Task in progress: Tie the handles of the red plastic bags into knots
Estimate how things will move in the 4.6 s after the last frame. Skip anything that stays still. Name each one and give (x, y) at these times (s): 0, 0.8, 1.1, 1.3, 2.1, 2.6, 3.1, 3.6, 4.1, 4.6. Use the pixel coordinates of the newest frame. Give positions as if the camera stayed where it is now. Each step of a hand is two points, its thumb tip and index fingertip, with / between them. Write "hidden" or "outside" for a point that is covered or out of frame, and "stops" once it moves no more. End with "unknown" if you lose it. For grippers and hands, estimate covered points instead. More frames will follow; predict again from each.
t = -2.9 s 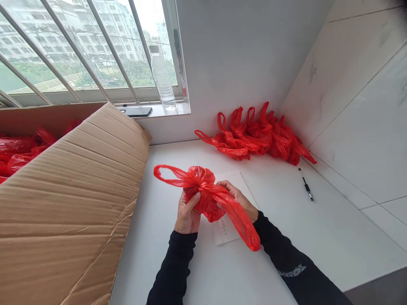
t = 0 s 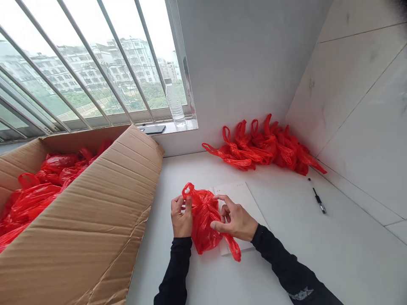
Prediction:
red plastic bag: (205, 222) (189, 201) (170, 159) (169, 159) (176, 162) stops
red plastic bag: (234, 158) (234, 158) (234, 158) (234, 158) (232, 158) (217, 183) (205, 200) (218, 212) (218, 210) (216, 213)
left hand: (191, 196)/(192, 196) (182, 187)/(183, 185) (176, 166)/(164, 160) (177, 170)/(171, 164) (223, 151)/(221, 152) (200, 178)/(207, 182) (206, 197)/(212, 198) (219, 202)/(209, 185) (207, 195)/(214, 192) (217, 201)/(216, 193)
right hand: (215, 218)/(215, 199) (218, 204)/(214, 204) (215, 204)/(210, 210) (215, 203)/(210, 209) (234, 187)/(231, 189) (235, 186)/(233, 178) (224, 202)/(220, 201) (226, 195)/(222, 189) (231, 190)/(225, 188) (228, 193)/(221, 191)

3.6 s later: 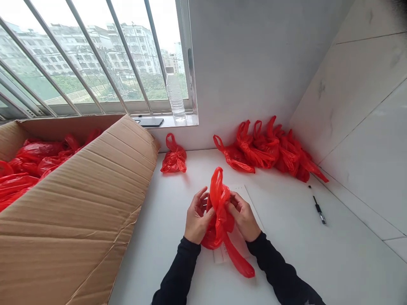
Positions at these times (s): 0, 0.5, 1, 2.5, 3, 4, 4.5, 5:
red plastic bag: (217, 220) (217, 217) (214, 220) (213, 221) (212, 227) (221, 211) (220, 198) (222, 200)
left hand: (218, 207)/(208, 188) (205, 198)/(213, 195) (216, 206)/(215, 197) (219, 210)/(211, 196) (208, 203)/(213, 197) (212, 204)/(211, 189) (216, 209)/(211, 193) (213, 202)/(214, 203)
right hand: (226, 201)/(221, 193) (231, 195)/(224, 192) (229, 198)/(221, 194) (225, 202)/(219, 197) (228, 199)/(225, 200) (226, 201)/(227, 192) (227, 199)/(227, 187) (228, 200)/(230, 186)

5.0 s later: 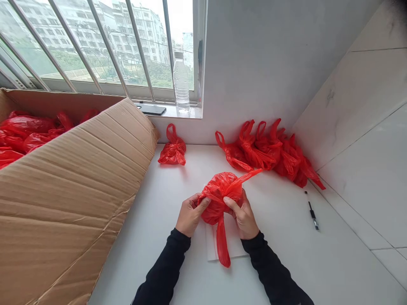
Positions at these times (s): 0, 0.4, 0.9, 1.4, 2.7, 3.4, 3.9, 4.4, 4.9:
red plastic bag: (221, 197) (222, 196) (225, 196) (222, 198) (219, 196) (220, 197) (217, 205) (195, 155) (189, 147)
left hand: (211, 197)/(212, 199) (213, 201)/(213, 199) (216, 205)/(216, 195) (207, 196)/(212, 194) (212, 204)/(209, 191) (212, 204)/(211, 193) (208, 197)/(212, 190) (196, 153)/(192, 147) (201, 157)/(200, 151)
right hand: (227, 197)/(230, 183) (223, 199)/(230, 182) (224, 199)/(234, 181) (224, 199)/(234, 182) (228, 196)/(229, 182) (228, 196)/(230, 181) (232, 194)/(228, 182) (241, 187)/(237, 182) (238, 185)/(234, 182)

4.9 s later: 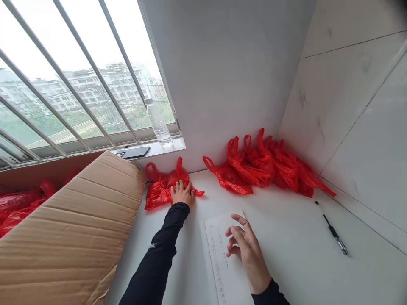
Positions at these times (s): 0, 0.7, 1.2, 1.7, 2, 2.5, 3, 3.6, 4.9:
red plastic bag: (231, 178) (219, 191) (203, 251) (210, 250) (202, 232) (206, 240) (199, 242) (202, 243) (211, 261)
left hand: (194, 191)/(193, 183) (207, 184)/(209, 187) (189, 266)/(194, 261) (188, 257)/(192, 242) (186, 252)/(186, 232) (200, 269)/(198, 239) (189, 254)/(190, 241) (196, 262)/(193, 243) (157, 255)/(175, 231)
right hand: (235, 225)/(232, 218) (250, 217)/(240, 209) (223, 246)/(219, 235) (224, 257)/(218, 252) (242, 226)/(213, 236) (229, 236)/(222, 258) (222, 245)/(222, 266) (224, 242)/(219, 234) (231, 238)/(226, 238)

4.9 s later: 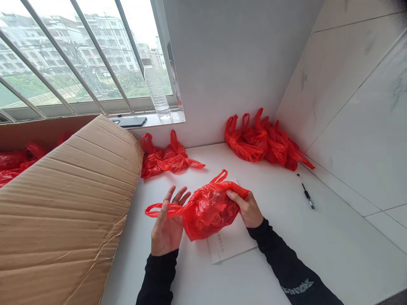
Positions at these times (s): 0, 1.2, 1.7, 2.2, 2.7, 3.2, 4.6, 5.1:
red plastic bag: (210, 209) (213, 233) (219, 204) (214, 201) (215, 194) (212, 194) (210, 193) (205, 193)
left hand: (165, 202)/(178, 187) (210, 211)/(209, 219) (193, 202)/(197, 193) (202, 206)/(198, 196) (198, 205)/(202, 197) (204, 210)/(200, 201) (201, 208)/(196, 195) (188, 205)/(195, 193)
right hand: (228, 191)/(224, 192) (220, 202)/(213, 202) (236, 182)/(230, 180) (228, 187)/(221, 182) (223, 195)/(220, 188) (216, 203)/(218, 186) (221, 196)/(227, 181) (215, 209)/(211, 192)

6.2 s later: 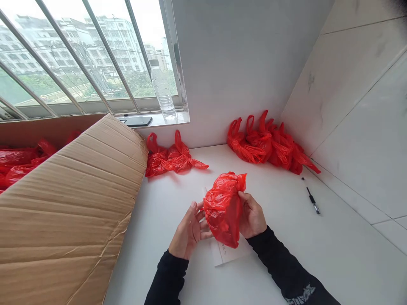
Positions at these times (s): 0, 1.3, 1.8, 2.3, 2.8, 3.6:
red plastic bag: (224, 208) (224, 215) (223, 205) (201, 148) (199, 148) (213, 140)
red plastic bag: (244, 148) (244, 148) (244, 148) (244, 148) (244, 148) (226, 174)
left hand: (197, 201)/(209, 202) (192, 237)/(201, 223) (216, 209)/(214, 220) (207, 155)/(204, 142) (218, 154)/(213, 139) (219, 167)/(216, 159)
right hand: (239, 189)/(235, 190) (249, 181)/(234, 199) (270, 176)/(255, 175) (252, 178)/(247, 179) (251, 176)/(244, 178) (250, 175)/(234, 172)

